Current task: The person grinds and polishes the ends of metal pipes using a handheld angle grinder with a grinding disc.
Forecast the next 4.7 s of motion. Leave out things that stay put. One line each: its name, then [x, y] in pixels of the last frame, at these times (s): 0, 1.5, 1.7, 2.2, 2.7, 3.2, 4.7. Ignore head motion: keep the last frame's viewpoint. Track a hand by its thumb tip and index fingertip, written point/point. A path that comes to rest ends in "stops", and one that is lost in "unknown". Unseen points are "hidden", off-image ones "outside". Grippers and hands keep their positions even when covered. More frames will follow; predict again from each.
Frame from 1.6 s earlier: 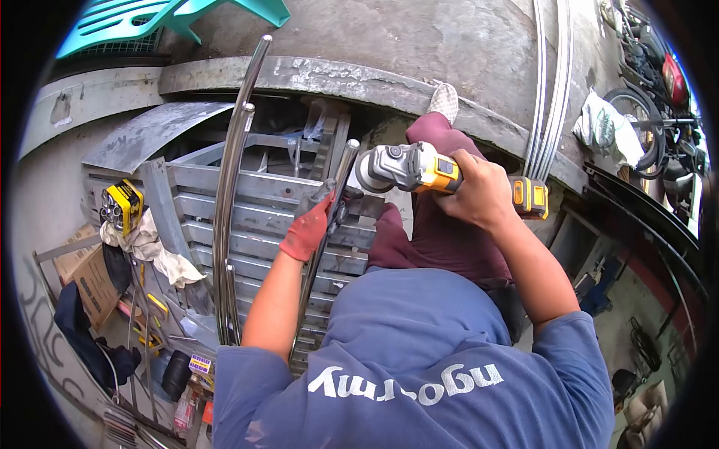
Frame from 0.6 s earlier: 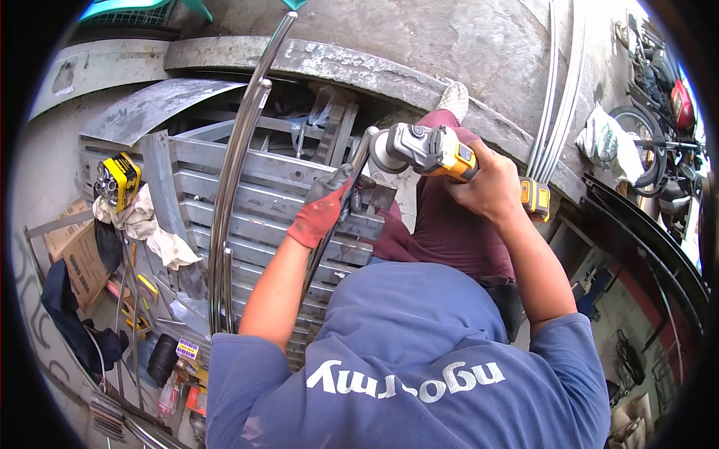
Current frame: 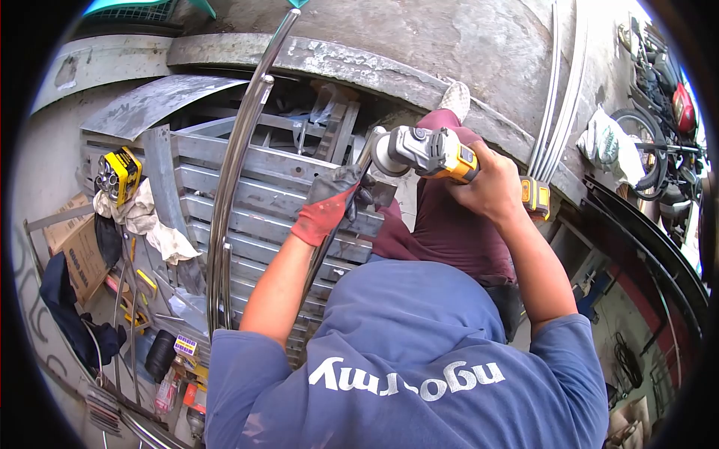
curved stainless steel pipe: [324, 247] [328, 256] [328, 256] [321, 257] [322, 257] [324, 259] [326, 264]
left hand: [356, 180]/[363, 176] [369, 186]/[374, 178] [374, 179]/[371, 180] [356, 180]/[359, 170] [359, 180]/[363, 174] [364, 183]/[368, 179] [377, 180]/[373, 184]

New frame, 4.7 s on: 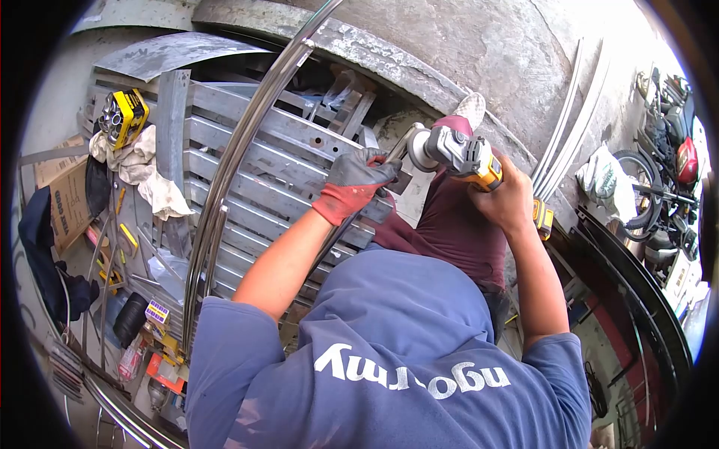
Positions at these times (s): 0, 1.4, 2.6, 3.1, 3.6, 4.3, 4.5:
left hand: [398, 165]/[391, 170] [387, 168]/[392, 168] [382, 161]/[383, 160] [388, 165]/[385, 170] [392, 165]/[388, 171] [397, 172]/[389, 169] [400, 171]/[388, 166]

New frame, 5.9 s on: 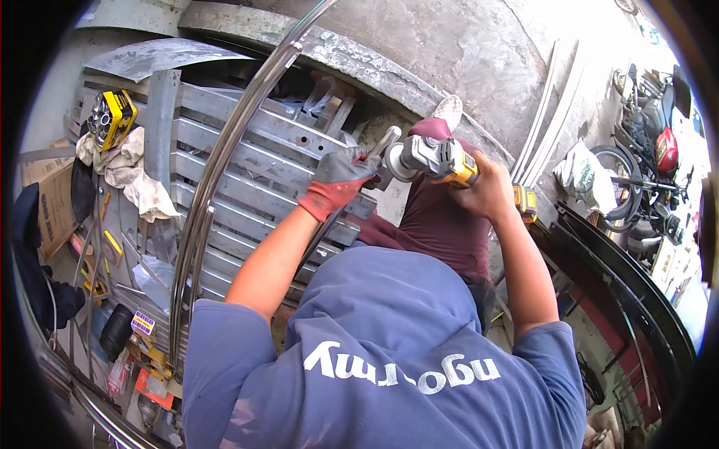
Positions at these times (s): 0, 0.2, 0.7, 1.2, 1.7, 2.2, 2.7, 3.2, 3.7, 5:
yellow cordless angle grinder: [463, 169] [478, 160] [488, 154] [496, 168] [494, 170] [490, 173] [488, 172] [490, 174] [489, 175] [481, 132]
curved stainless steel pipe: [319, 237] [312, 226] [308, 137] [308, 140] [310, 126] [258, 215] [224, 297] stops
left hand: [378, 164]/[372, 166] [355, 158]/[367, 169] [328, 158]/[305, 161] [312, 161]/[295, 152] [313, 133]/[342, 120] [305, 32]/[341, 25] [318, 71]/[321, 81] [304, 74]/[310, 73] [359, 77]/[358, 74] [220, 299]/[206, 295]
right hand: [456, 184]/[467, 163] [465, 173]/[477, 155] [479, 173]/[492, 154] [487, 183]/[500, 165] [484, 186]/[497, 168] [480, 187]/[495, 174] [478, 185]/[493, 171] [479, 189]/[494, 176] [479, 189]/[494, 175] [473, 159]/[493, 116]

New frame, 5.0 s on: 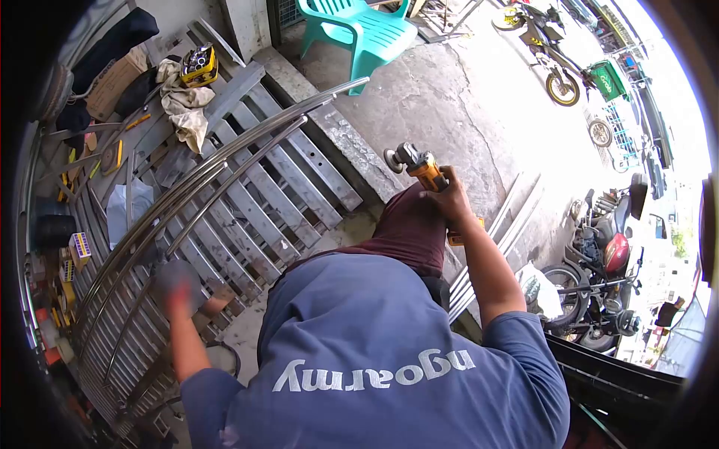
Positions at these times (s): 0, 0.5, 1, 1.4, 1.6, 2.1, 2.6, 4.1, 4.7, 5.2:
yellow cordless angle grinder: [430, 177] [424, 182] [422, 187] [449, 166] [457, 171] [429, 149] [406, 149] [282, 211] [284, 211] [274, 210]
curved stainless steel pipe: [202, 209] [202, 209] [202, 209] [202, 209] [202, 209] [202, 209] [202, 209] [151, 275] [173, 256] [201, 219]
left hand: [170, 258]/[161, 246] [170, 262]/[161, 246] [170, 262]/[157, 244] [176, 269]/[161, 247] [177, 268]/[161, 245] [313, 254]/[274, 178] [340, 220]/[311, 149] [160, 288]/[151, 274] [156, 281]/[148, 272] [145, 288]/[136, 280]
right hand: [422, 195]/[440, 170] [419, 201]/[438, 176] [410, 206]/[427, 181] [439, 182]/[455, 164] [451, 173]/[459, 160] [432, 120]/[437, 124] [422, 119]/[426, 122] [272, 221]/[247, 210] [269, 219]/[250, 208] [258, 232]/[252, 197]

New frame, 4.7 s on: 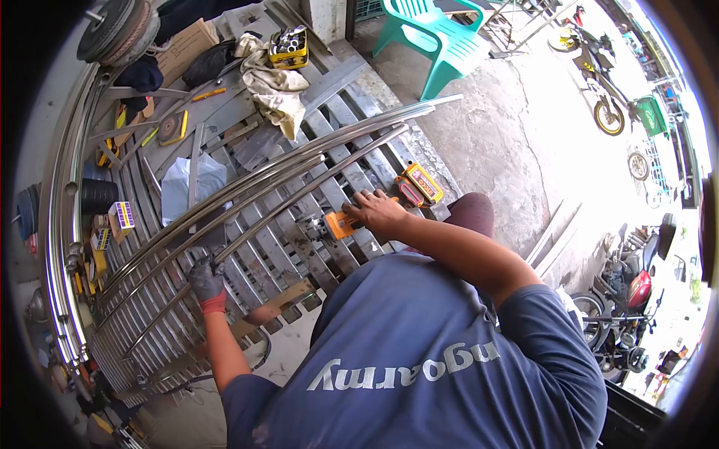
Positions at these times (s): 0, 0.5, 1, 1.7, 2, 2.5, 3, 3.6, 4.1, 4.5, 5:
curved stainless steel pipe: [238, 241] [296, 213] [511, 227] [553, 177] [582, 157] [573, 166] [583, 179] [415, 197] [260, 362] [281, 239] [294, 216]
left hand: [216, 265]/[209, 255] [216, 276]/[209, 268] [332, 308]/[314, 292] [518, 225]/[523, 189] [569, 184]/[573, 148] [614, 158]/[635, 121] unknown
right hand: [365, 221]/[346, 207] [369, 236]/[364, 199] [536, 173]/[509, 202] [659, 180]/[653, 170] [683, 222]/[677, 214] unknown

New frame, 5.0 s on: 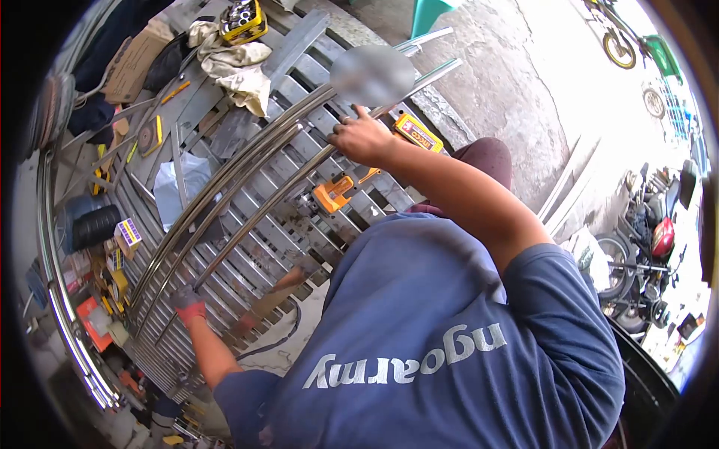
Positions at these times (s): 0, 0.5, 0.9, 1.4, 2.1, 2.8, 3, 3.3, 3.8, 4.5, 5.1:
yellow cordless angle grinder: [362, 180] [360, 178] [416, 161] [518, 143] [498, 128] [475, 118] [470, 120] [471, 117] [472, 116] [471, 118] [470, 121]
curved stainless steel pipe: [275, 200] [267, 205] [291, 202] [461, 84] [456, 97] [434, 94] [441, 93] [456, 72] stops
left hand: [192, 286]/[193, 287] [179, 287]/[177, 289] [201, 220]/[188, 197] [423, 107]/[421, 85] [433, 90]/[419, 90] [412, 88]/[402, 94] [417, 88]/[409, 95] [420, 89]/[411, 94] [415, 96]/[408, 92] [413, 93]/[408, 94] [419, 97]/[414, 92]
right hand: [343, 143]/[338, 141] [344, 196]/[339, 179] [398, 179]/[405, 147] [536, 116]/[517, 124] [495, 117]/[490, 115] [465, 117]/[473, 116] [460, 120]/[470, 119] [460, 117]/[470, 117] [461, 115]/[471, 114] [460, 118]/[469, 115] [460, 121]/[469, 116]

